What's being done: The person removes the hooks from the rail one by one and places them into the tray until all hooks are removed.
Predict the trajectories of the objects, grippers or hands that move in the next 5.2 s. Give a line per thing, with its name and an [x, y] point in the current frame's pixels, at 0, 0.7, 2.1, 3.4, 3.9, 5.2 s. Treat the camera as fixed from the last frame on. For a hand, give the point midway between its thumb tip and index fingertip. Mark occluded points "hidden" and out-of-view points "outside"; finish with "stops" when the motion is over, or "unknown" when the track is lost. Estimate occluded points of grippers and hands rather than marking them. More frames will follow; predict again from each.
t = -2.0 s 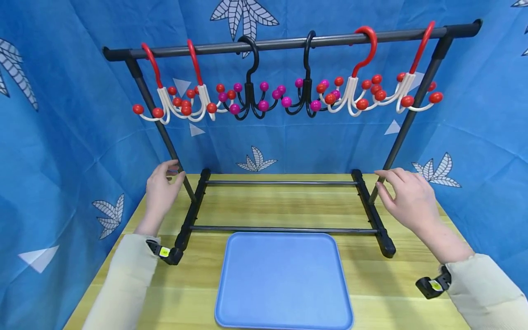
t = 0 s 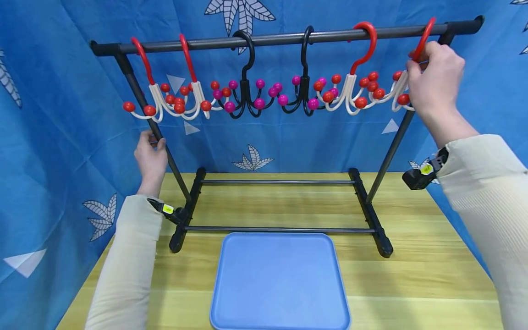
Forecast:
red and white multi-prong hook: [403, 79] [413, 64] [369, 157] [295, 219] [269, 236] [235, 248]
right hand: [411, 57] [425, 33] [380, 139] [295, 208] [270, 226] [238, 241]

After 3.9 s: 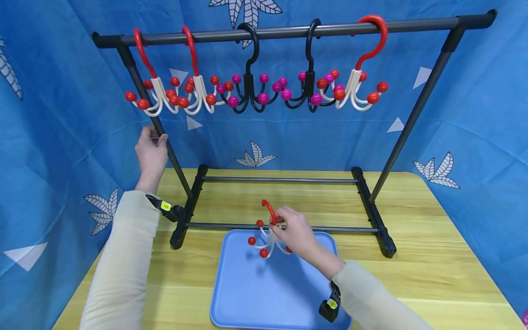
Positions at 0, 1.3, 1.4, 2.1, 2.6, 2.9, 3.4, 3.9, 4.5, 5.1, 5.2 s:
red and white multi-prong hook: [271, 235] [237, 245] [237, 244] [241, 245] stops
red and white multi-prong hook: [355, 79] [355, 79] [355, 79] [355, 79] [355, 79] [355, 79] [355, 79] [355, 79] [355, 79] [367, 69] [370, 69]
right hand: [273, 224] [240, 238] [240, 238] [244, 237] [268, 204] [288, 175] [321, 107] [382, 39] [374, 43] [382, 34] [384, 34]

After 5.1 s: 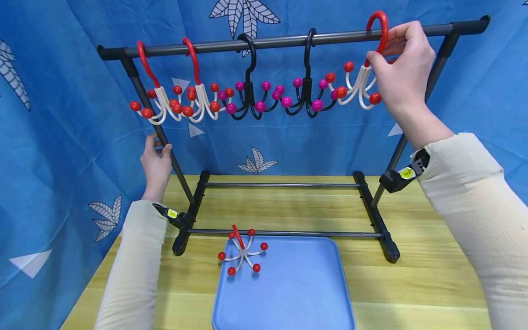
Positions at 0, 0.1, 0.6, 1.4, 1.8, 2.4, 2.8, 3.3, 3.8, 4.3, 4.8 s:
red and white multi-prong hook: [363, 75] [366, 74] [376, 87] [347, 146] [329, 176] [302, 213] [290, 230] [280, 241] [273, 244] [274, 251] [274, 249]
right hand: [376, 41] [379, 41] [387, 58] [352, 130] [331, 165] [304, 205] [292, 222] [281, 233] [273, 236] [275, 246] [274, 247]

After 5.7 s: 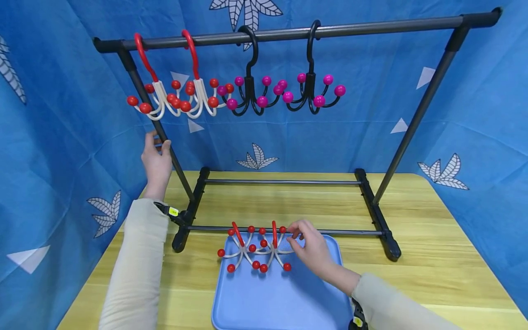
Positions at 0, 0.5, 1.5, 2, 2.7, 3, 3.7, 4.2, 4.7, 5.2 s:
black hook with pink ball tips: [310, 82] [310, 82] [310, 82] [309, 82] [319, 77] [329, 68] [346, 102] [348, 146] [342, 172] [333, 201]
right hand: [289, 234] [307, 191] [317, 71] [308, 54] [316, 43] [327, 34] [350, 75] [351, 126] [348, 159] [338, 191]

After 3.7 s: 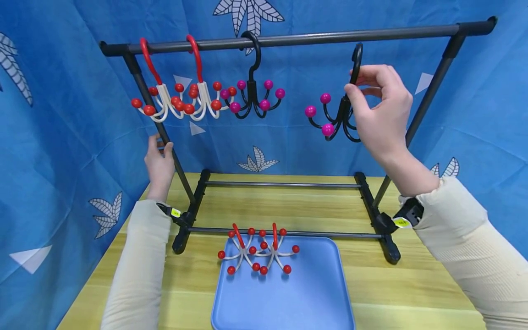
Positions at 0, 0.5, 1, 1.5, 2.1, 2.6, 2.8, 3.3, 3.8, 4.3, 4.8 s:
black hook with pink ball tips: [346, 105] [347, 149] [342, 174] [333, 203] [320, 228] [314, 243] [312, 245] [309, 250] stops
left hand: [170, 139] [170, 138] [170, 138] [170, 138] [170, 139] [170, 139] [170, 139] [170, 140] [165, 139] [136, 120] [149, 91]
right hand: [350, 80] [351, 130] [348, 161] [338, 193] [325, 222] [319, 239] [317, 241] [315, 249] [343, 230] [381, 203] [420, 142]

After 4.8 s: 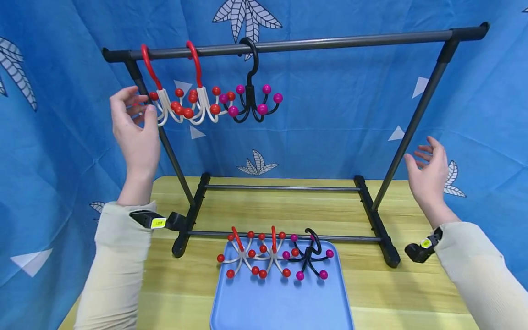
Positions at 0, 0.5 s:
left hand: [149, 96] [211, 90]
right hand: [417, 145] [411, 128]

